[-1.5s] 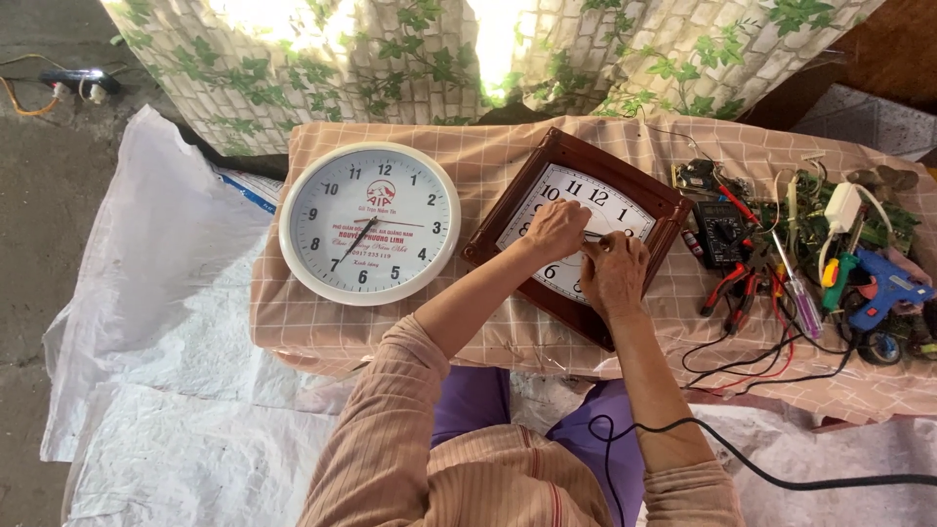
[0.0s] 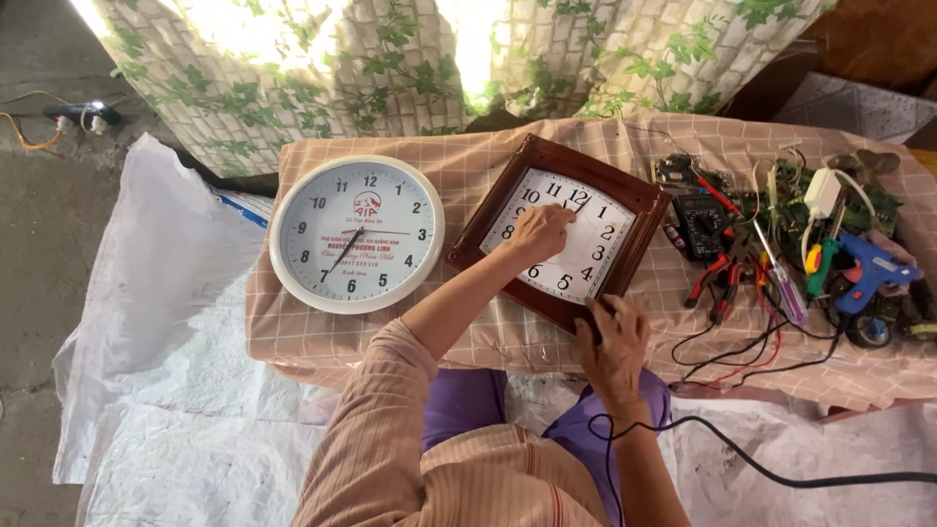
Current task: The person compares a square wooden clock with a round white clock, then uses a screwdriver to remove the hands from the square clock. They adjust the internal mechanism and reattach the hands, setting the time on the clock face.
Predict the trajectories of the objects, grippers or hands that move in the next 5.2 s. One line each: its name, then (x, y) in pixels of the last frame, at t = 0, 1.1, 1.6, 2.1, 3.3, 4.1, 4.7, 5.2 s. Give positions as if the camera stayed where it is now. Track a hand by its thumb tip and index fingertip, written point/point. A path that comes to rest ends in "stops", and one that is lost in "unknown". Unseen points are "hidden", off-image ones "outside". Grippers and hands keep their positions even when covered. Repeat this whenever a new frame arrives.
black hands of the square wooden clock: (575, 211) (578, 213) hidden hidden (563, 232) (565, 232) (568, 244) (571, 245)
right hand: (580, 318)/(588, 299) (582, 285)/(592, 282) stops

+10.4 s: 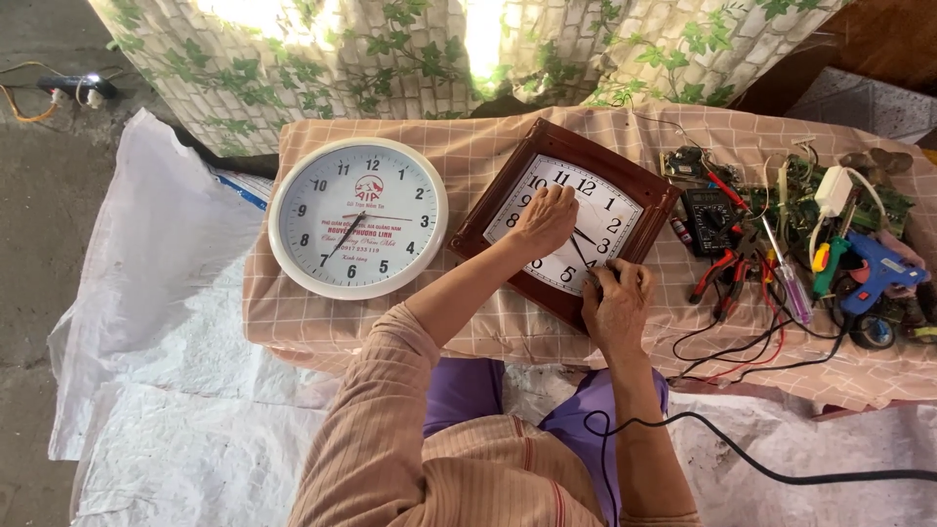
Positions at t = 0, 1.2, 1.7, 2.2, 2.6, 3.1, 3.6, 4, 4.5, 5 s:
black hands of the square wooden clock: (575, 237) (571, 232) (571, 234) (569, 230) (573, 232) (576, 238) (572, 232) (573, 233) (562, 230) (555, 219)
left hand: (569, 221)/(566, 211) (567, 219)/(561, 217) (563, 220)/(565, 212) (561, 212)/(560, 205) (566, 219)/(562, 217) (569, 220)/(563, 208) (568, 219)/(561, 221) (567, 217)/(565, 215) (544, 245)/(530, 239) (504, 269)/(487, 251)
right hand: (587, 283)/(593, 275) (590, 283)/(592, 276) (589, 282)/(593, 274) (587, 284)/(594, 275) (589, 281)/(594, 275) (589, 280)/(594, 276) (590, 281)/(594, 277) (590, 284)/(594, 275) (588, 264)/(591, 258) (559, 220)/(566, 224)

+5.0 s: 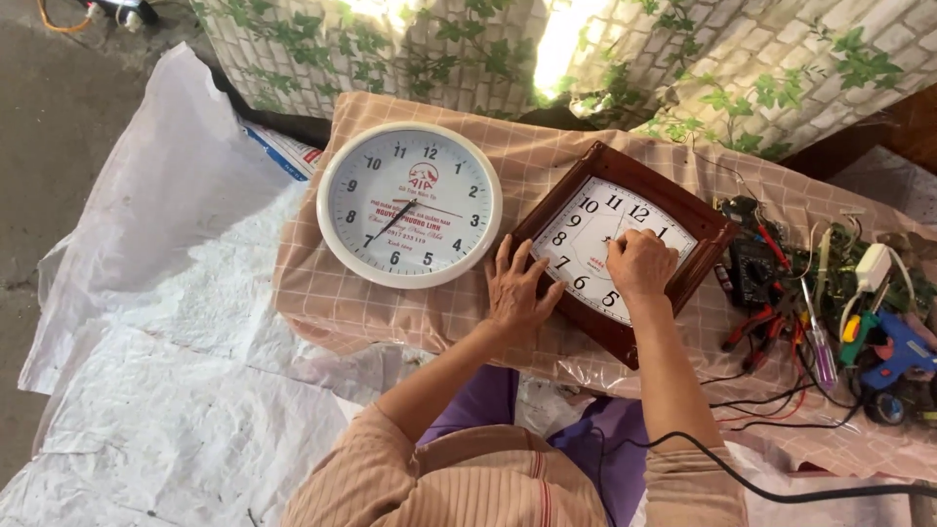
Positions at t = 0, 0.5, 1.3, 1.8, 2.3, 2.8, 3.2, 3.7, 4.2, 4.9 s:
left hand: (563, 284)/(546, 262) (562, 278)/(527, 229) (566, 271)/(549, 234) (567, 272)/(548, 236) (613, 295)/(605, 249) stops
right hand: (614, 243)/(619, 248) (620, 251)/(620, 247) (627, 248)/(629, 251) (629, 251)/(626, 245) (629, 249)/(622, 246) (633, 247)/(622, 249) (634, 249)/(629, 243) (637, 249)/(626, 250) (634, 249)/(625, 248) (628, 247)/(628, 249)

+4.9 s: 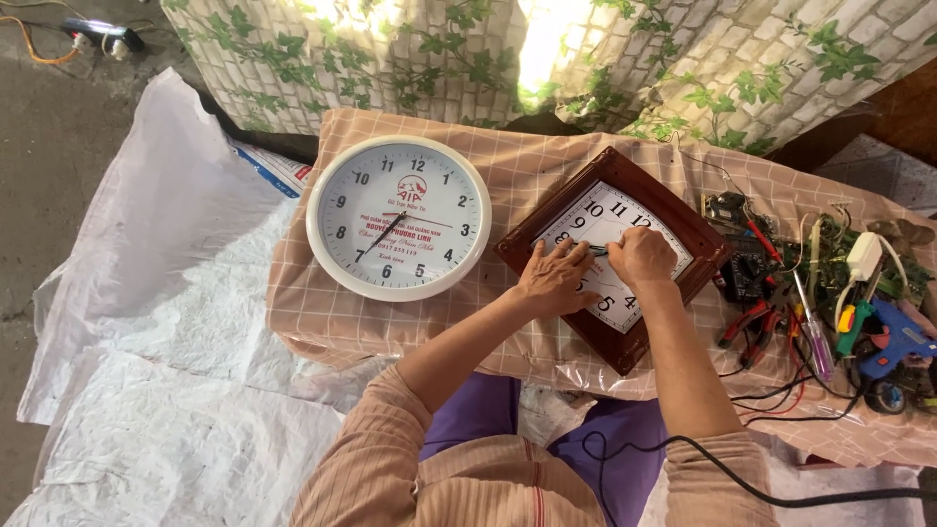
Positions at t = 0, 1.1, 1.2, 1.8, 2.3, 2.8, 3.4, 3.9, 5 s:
left hand: (601, 301)/(590, 257) (594, 284)/(591, 260) (591, 280)/(589, 265) stops

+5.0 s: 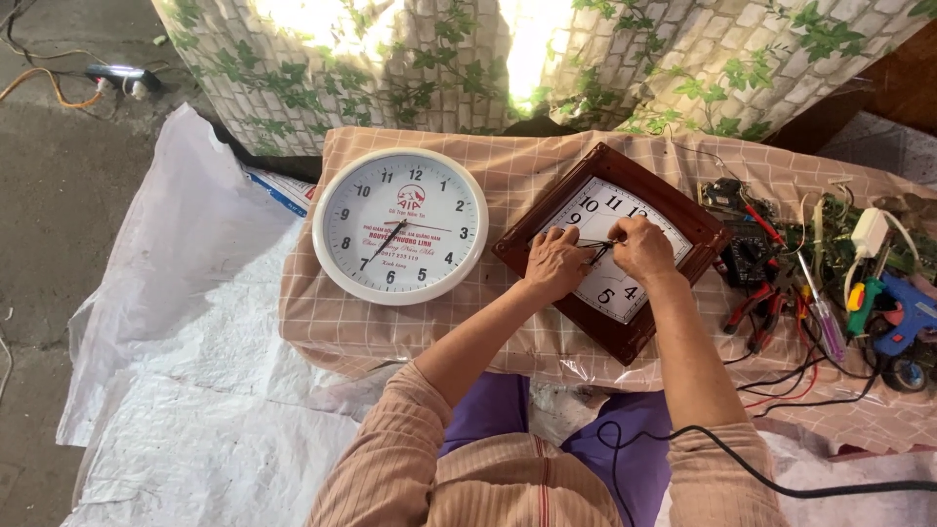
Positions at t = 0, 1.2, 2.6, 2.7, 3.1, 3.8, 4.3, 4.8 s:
right hand: (619, 246)/(610, 242) (615, 242)/(617, 245) (615, 241)/(616, 243) (614, 241)/(614, 241) (615, 243)/(614, 243) (617, 242)/(616, 238) (614, 240)/(617, 241) (615, 272)/(615, 260)

